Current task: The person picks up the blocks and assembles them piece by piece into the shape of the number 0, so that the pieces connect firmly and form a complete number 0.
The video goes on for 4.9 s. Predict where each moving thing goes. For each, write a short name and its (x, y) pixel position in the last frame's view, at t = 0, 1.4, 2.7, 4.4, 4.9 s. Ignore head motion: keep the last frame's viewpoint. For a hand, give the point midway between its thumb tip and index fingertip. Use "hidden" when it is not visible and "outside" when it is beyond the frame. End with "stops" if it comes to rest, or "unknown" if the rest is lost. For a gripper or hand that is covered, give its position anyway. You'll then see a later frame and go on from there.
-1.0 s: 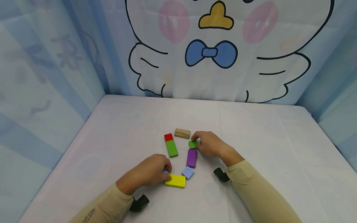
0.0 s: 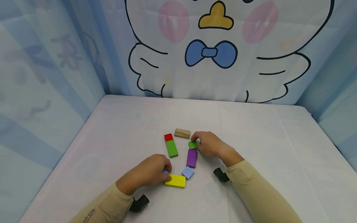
right hand: (195, 143) (196, 142) (190, 153) (189, 162) (189, 163)

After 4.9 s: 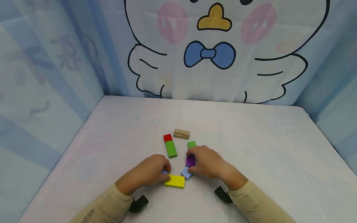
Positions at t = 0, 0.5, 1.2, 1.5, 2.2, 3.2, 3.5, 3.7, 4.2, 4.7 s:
left hand: (172, 176) (172, 177) (172, 161) (171, 153) (172, 147) (169, 148) (169, 149) (169, 150) (168, 151) (168, 153)

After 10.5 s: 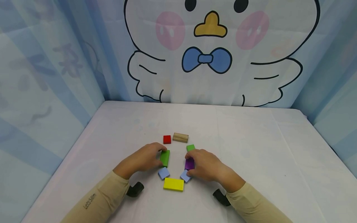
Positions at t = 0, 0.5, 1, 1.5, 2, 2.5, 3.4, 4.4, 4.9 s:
left hand: (167, 157) (167, 156) (167, 148) (168, 141) stops

